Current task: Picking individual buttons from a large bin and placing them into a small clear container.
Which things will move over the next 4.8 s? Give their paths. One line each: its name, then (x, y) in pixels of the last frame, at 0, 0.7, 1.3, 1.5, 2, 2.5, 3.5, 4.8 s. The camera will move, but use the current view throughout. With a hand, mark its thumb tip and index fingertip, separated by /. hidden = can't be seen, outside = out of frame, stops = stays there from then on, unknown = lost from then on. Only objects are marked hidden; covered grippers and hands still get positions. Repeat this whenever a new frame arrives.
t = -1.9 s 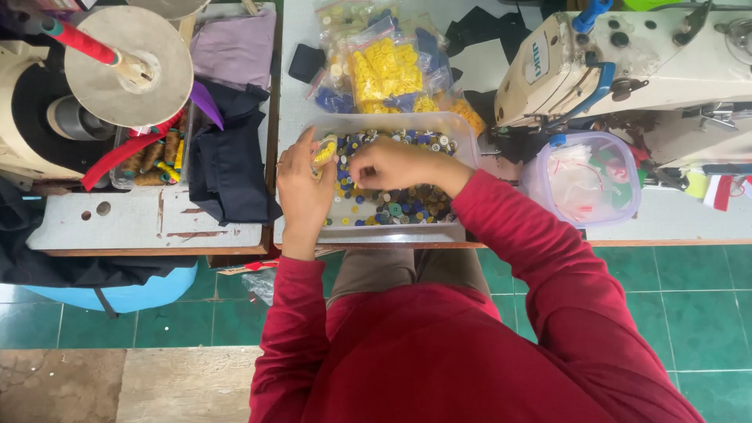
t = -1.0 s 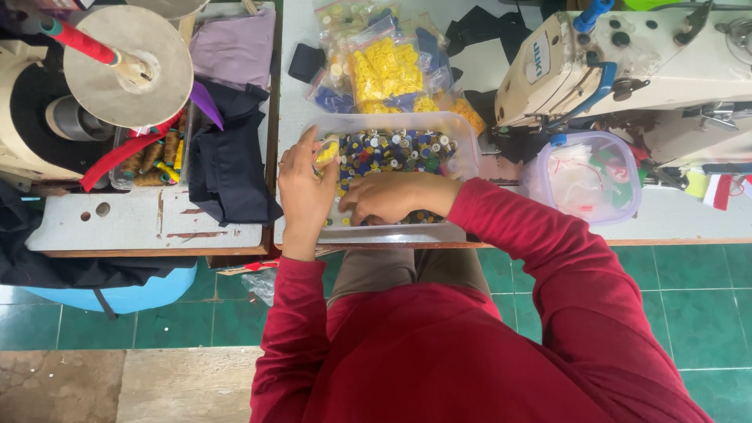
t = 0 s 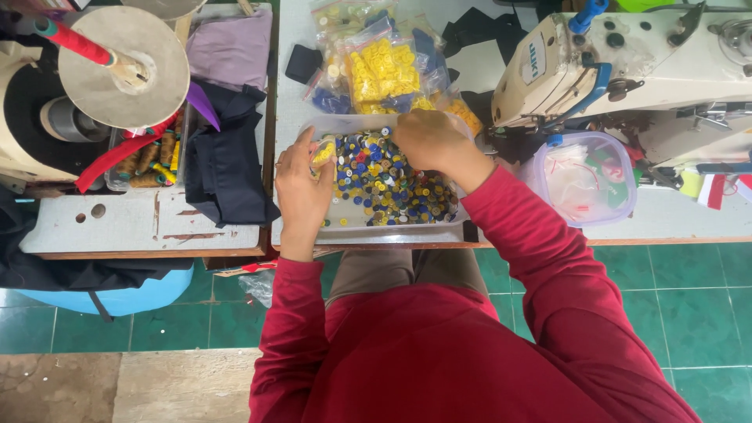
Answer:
right hand: (415, 151)/(412, 150) (409, 148)/(402, 146) (379, 147)/(377, 149) (351, 142)/(347, 146) (383, 181)/(372, 183) (380, 176)/(379, 179) (343, 138)/(342, 149) (385, 160)/(368, 163)

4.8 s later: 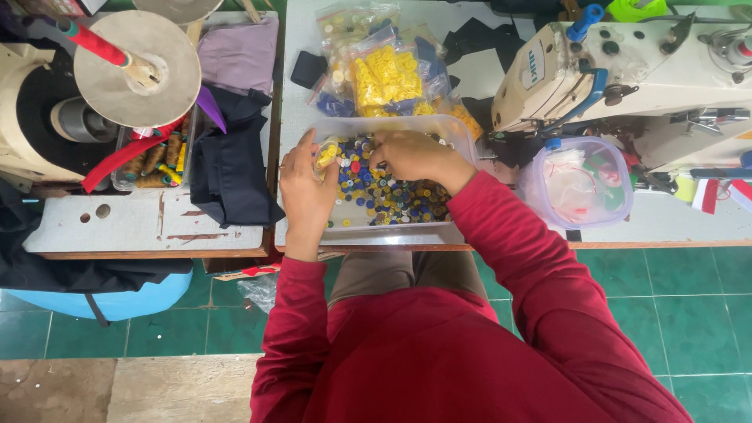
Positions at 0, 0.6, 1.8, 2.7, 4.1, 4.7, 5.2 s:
small clear bag of yellow buttons: (327, 154) (327, 155) (328, 155) (353, 146) (357, 170) (363, 173) (367, 171)
left hand: (335, 160)/(313, 132) (335, 160)/(314, 132) (335, 162)/(317, 133) (351, 163)/(326, 131) (338, 150)/(346, 151) (359, 160)/(348, 144) (354, 160)/(354, 152)
right hand: (388, 165)/(371, 168) (380, 162)/(375, 164) (366, 149)/(363, 155) (366, 137)/(362, 145) (354, 161)/(350, 155) (361, 154)/(359, 151) (364, 156)/(362, 151)

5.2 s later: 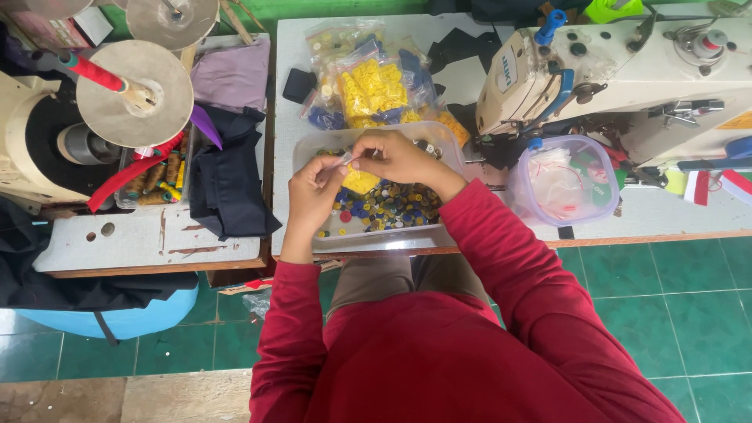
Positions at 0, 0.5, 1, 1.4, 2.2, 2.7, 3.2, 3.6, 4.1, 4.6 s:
left hand: (345, 169)/(345, 161) (346, 169)/(345, 167) (349, 171)/(348, 170) (349, 172)/(348, 172) (346, 175)/(345, 176) (344, 181)/(343, 181) (342, 181)/(342, 183) (342, 178)/(342, 179) (348, 172)/(348, 173) (351, 196)/(346, 195)
right hand: (355, 164)/(352, 159) (355, 160)/(356, 159) (358, 166)/(358, 164) (357, 169)/(358, 168) (360, 167)/(361, 166) (358, 171)/(358, 169) (360, 171)/(360, 169) (361, 172)/(363, 172) (360, 193)/(353, 164) (364, 188)/(349, 169)

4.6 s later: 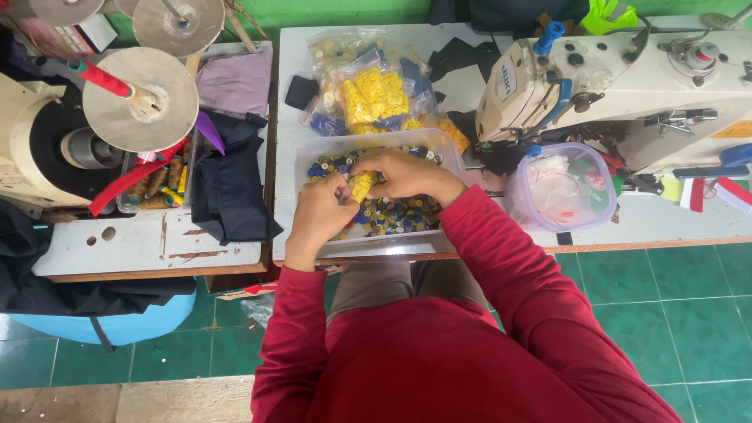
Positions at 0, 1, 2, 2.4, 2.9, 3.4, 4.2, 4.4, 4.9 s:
small clear bag of yellow buttons: (362, 184) (390, 74) (386, 90) stops
small clear zip bag: hidden hidden hidden hidden hidden (578, 180) (339, 166) (333, 168) (337, 175)
left hand: (351, 201)/(346, 200) (330, 174)/(324, 159) (326, 172)/(319, 160) (338, 174)/(324, 161) (337, 176)/(329, 164) (338, 175)/(331, 164) (342, 174)/(328, 152) (338, 172)/(333, 153) (347, 177)/(342, 159)
right hand: (364, 193)/(350, 174) (392, 74)/(400, 48) (401, 203)/(392, 184) (391, 198)/(377, 191) (530, 171)/(528, 163) (566, 171)/(564, 167) (345, 193)/(356, 196) (356, 178)/(350, 166) (351, 177)/(348, 171)

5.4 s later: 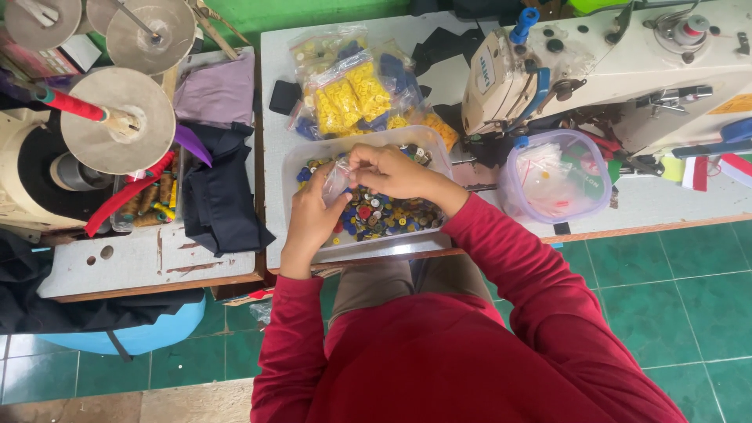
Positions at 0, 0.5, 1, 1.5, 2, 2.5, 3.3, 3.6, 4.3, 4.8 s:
small clear zip bag: (336, 182) (334, 210) (326, 190) (299, 170) (301, 173) (306, 172) (299, 169) (299, 168) (296, 168) (309, 173)
left hand: (350, 195)/(334, 164) (343, 194)/(339, 165) (342, 187)/(337, 161) (317, 164)/(287, 146) (321, 165)/(295, 148) (325, 167)/(300, 148) (318, 168)/(290, 148) (317, 167)/(289, 148) (313, 166)/(286, 148) (333, 172)/(305, 149)
right hand: (355, 174)/(353, 172) (350, 188)/(342, 191) (348, 177)/(342, 188) (352, 180)/(339, 177) (357, 226)/(339, 219) (355, 165)/(349, 165) (339, 180)/(335, 184) (347, 177)/(353, 179) (330, 175)/(335, 179) (319, 155)/(309, 155)

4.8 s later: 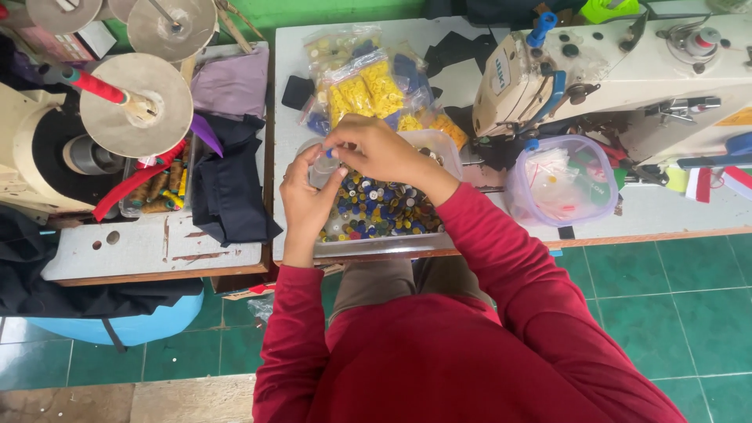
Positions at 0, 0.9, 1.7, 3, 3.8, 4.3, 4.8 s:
left hand: (346, 169)/(319, 144) (340, 167)/(316, 146) (341, 166)/(316, 145) (343, 169)/(320, 147) (347, 169)/(324, 148) (346, 170)/(324, 148) (355, 178)/(333, 152)
right hand: (335, 150)/(325, 149) (385, 190)/(386, 190) (368, 194)/(362, 191) (378, 211)/(375, 201) (372, 213)/(367, 205) (371, 208)/(371, 201) (349, 159)/(339, 157)

